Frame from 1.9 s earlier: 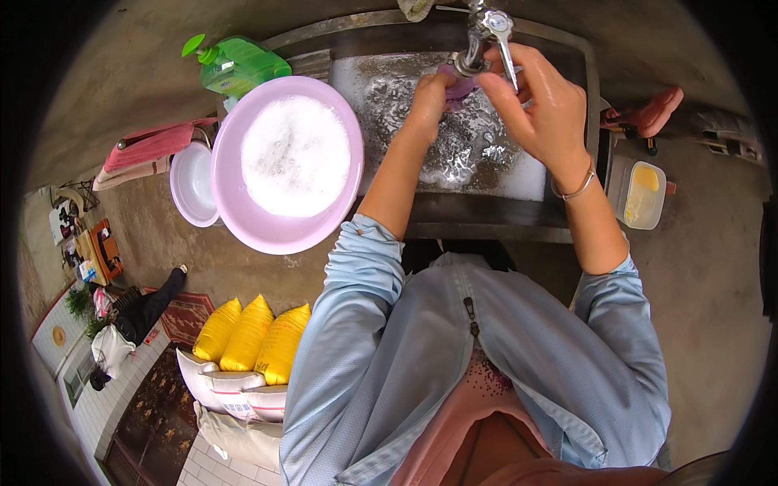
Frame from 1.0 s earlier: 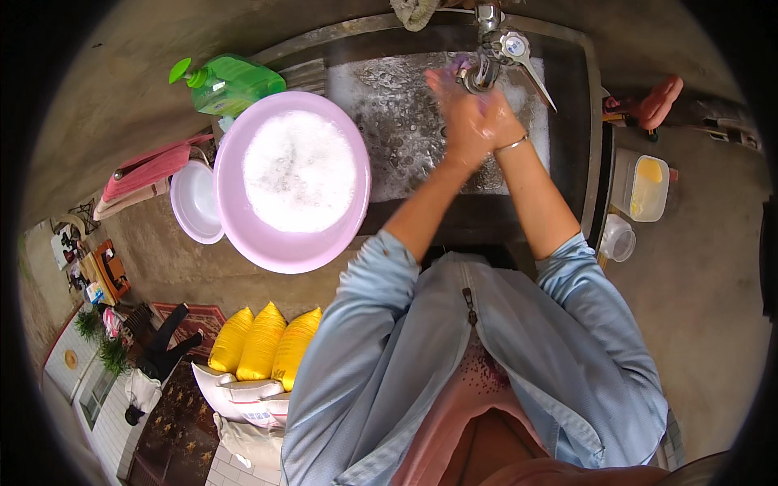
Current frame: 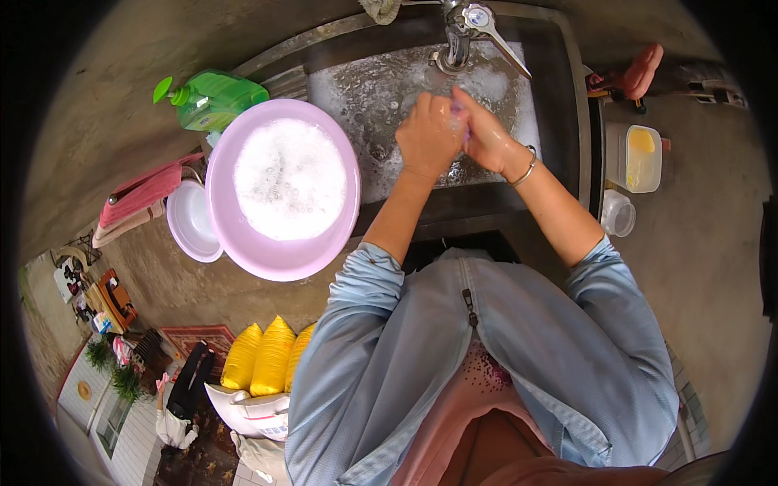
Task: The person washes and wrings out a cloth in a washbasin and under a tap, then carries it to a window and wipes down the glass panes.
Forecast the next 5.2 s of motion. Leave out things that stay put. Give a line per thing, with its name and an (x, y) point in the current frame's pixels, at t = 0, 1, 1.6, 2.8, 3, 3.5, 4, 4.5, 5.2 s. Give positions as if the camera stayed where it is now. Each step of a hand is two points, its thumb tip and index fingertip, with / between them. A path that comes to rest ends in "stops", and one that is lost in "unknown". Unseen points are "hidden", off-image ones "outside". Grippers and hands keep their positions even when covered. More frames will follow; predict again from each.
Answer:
small purple cloth: (461, 118) (452, 94) (471, 92) (456, 85) (465, 91) (458, 98) (445, 113) (486, 137) (458, 162)
left hand: (471, 113)/(453, 107) (412, 95)/(408, 102) (427, 90)/(421, 85) (457, 98)/(439, 57) (457, 103)/(449, 82) (452, 110)/(449, 84) (427, 109)/(437, 94) (485, 127)/(528, 143) (452, 170)/(441, 151)
right hand: (458, 86)/(439, 101) (495, 49)/(486, 60) (518, 38)/(493, 49) (466, 81)/(455, 68) (481, 89)/(470, 77) (437, 115)/(430, 85) (456, 114)/(447, 96) (481, 101)/(488, 97) (458, 177)/(458, 172)

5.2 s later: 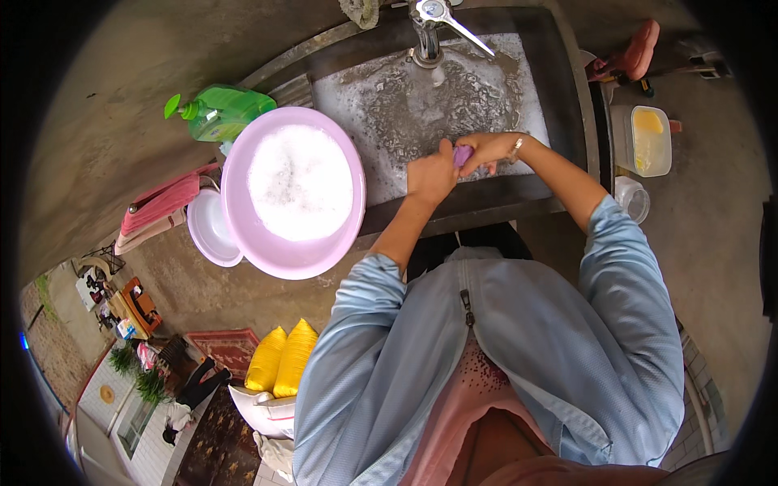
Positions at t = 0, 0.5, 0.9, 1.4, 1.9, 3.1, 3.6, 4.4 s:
small purple cloth: (462, 156) (442, 130) (451, 103) (445, 100) (443, 104) (422, 82) (450, 80) (434, 95)
left hand: (457, 164)/(444, 146) (423, 130)/(444, 136) (452, 113)/(435, 90) (429, 112)/(420, 104) (438, 114)/(409, 71) (417, 100)/(407, 75) (451, 89)/(447, 77) (438, 73)/(434, 76)
right hand: (462, 170)/(463, 166) (468, 114)/(451, 94) (451, 88)/(464, 89) (473, 87)/(472, 73) (457, 93)/(458, 82) (430, 87)/(426, 64) (468, 68)/(452, 75) (450, 83)/(424, 88)

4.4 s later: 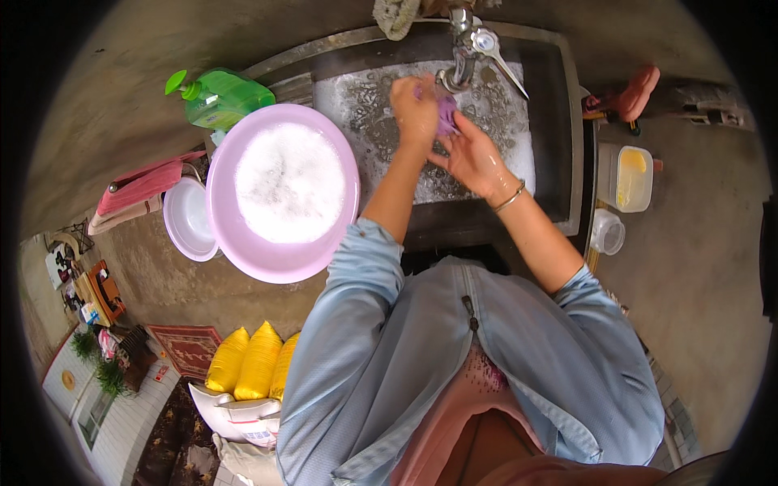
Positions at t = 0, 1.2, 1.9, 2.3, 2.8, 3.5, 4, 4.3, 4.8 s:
small purple cloth: (445, 113) (475, 129) (461, 110) (436, 103) (457, 114) (459, 141) (457, 135) (432, 137) (470, 176)
left hand: (453, 92)/(448, 94) (451, 119)/(457, 135) (457, 116)/(452, 95) (443, 77)/(426, 70) (460, 103)/(463, 94) (449, 110)/(484, 137) (439, 144)/(442, 129) (429, 123)/(426, 117) (462, 156)/(509, 190)
right hand: (464, 104)/(437, 104) (458, 121)/(462, 135) (469, 84)/(453, 94) (458, 98)/(441, 86) (449, 117)/(448, 89) (473, 119)/(467, 109) (452, 154)/(476, 149) (444, 154)/(452, 129) (461, 124)/(469, 124)

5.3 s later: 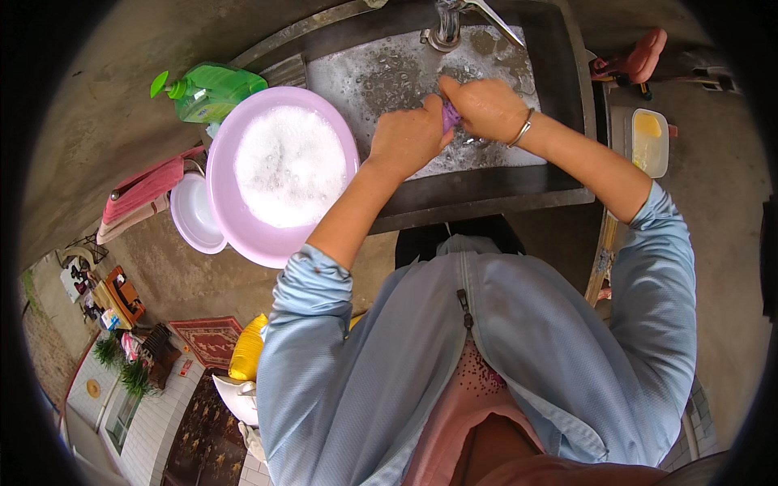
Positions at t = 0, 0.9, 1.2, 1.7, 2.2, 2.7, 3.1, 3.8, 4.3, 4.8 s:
small purple cloth: (450, 115) (409, 102) (444, 87) (441, 85) (440, 87) (458, 104) (425, 89) (429, 64) (448, 59) (451, 74)
left hand: (449, 131)/(431, 108) (435, 121)/(416, 108) (420, 101)/(427, 96) (431, 88)/(422, 74) (392, 85)/(391, 72) (454, 105)/(446, 99) (413, 77)/(409, 75) (431, 62)/(427, 62) (448, 59)/(437, 53) (445, 68)/(430, 64)
right hand: (461, 111)/(452, 95) (463, 80)/(458, 75) (465, 55)/(440, 59) (460, 63)/(442, 68) (483, 49)/(470, 57) (459, 96)/(458, 89) (473, 63)/(458, 61) (476, 61)/(435, 62) (466, 73)/(446, 62) (462, 63)/(433, 61)

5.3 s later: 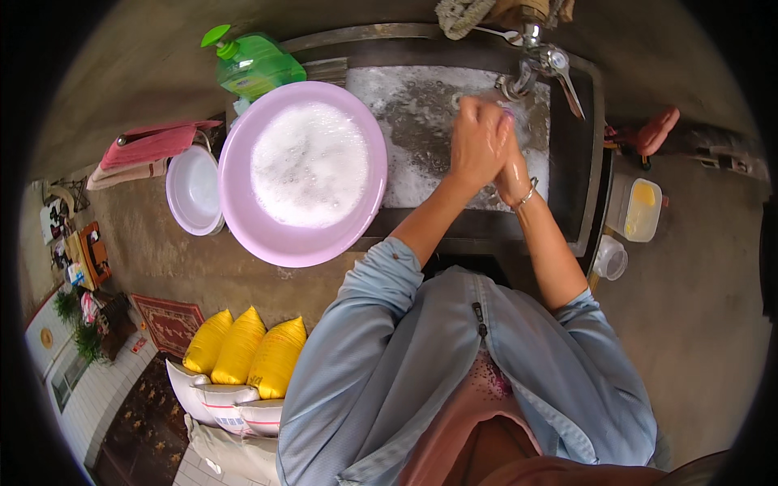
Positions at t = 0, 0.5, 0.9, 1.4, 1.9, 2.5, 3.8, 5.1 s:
small purple cloth: (506, 117) (508, 153) (496, 144) (488, 124) (515, 144) (482, 127) (496, 150) (471, 93)
left hand: (505, 122)/(492, 109) (515, 146)/(507, 144) (486, 121)/(490, 134) (489, 141)/(477, 108) (527, 162)/(522, 147) (481, 98)/(465, 93) (488, 129)/(498, 134) (470, 101)/(465, 82)
right hand: (511, 118)/(480, 117) (511, 131)/(494, 130) (501, 126)/(495, 132) (503, 101)/(497, 106) (514, 112)/(495, 106) (500, 117)/(476, 112) (502, 129)/(507, 132) (576, 88)/(575, 100)

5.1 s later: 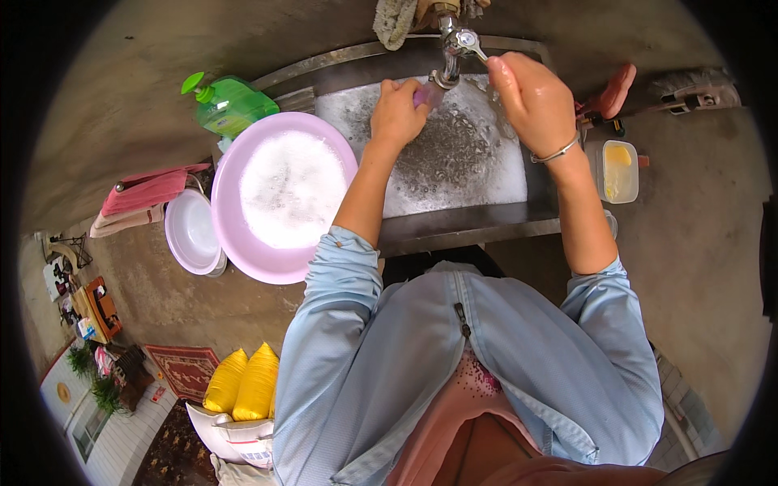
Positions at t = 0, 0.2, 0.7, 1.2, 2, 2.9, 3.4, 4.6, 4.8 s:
small purple cloth: (425, 95) (412, 102) (469, 126) (447, 151) (448, 141) (487, 134) (441, 137) (266, 373) (240, 376)
chrome tap lever handle: (478, 50) (471, 51) (461, 56) stops
left hand: (426, 102)/(419, 87) (414, 109)/(407, 93) (464, 138)/(466, 113) (472, 147)/(500, 173) (443, 125)/(435, 116) (452, 149)/(451, 125) (438, 113)/(429, 114) (262, 378)/(264, 369) (244, 388)/(243, 379)
right hand: (498, 60)/(505, 72) (466, 63)/(484, 82) (448, 146)/(448, 106) (473, 137)/(459, 119) (463, 160)/(473, 150) (499, 135)/(512, 129) (451, 165)/(463, 170) (262, 364)/(251, 355) (246, 377)/(247, 371)

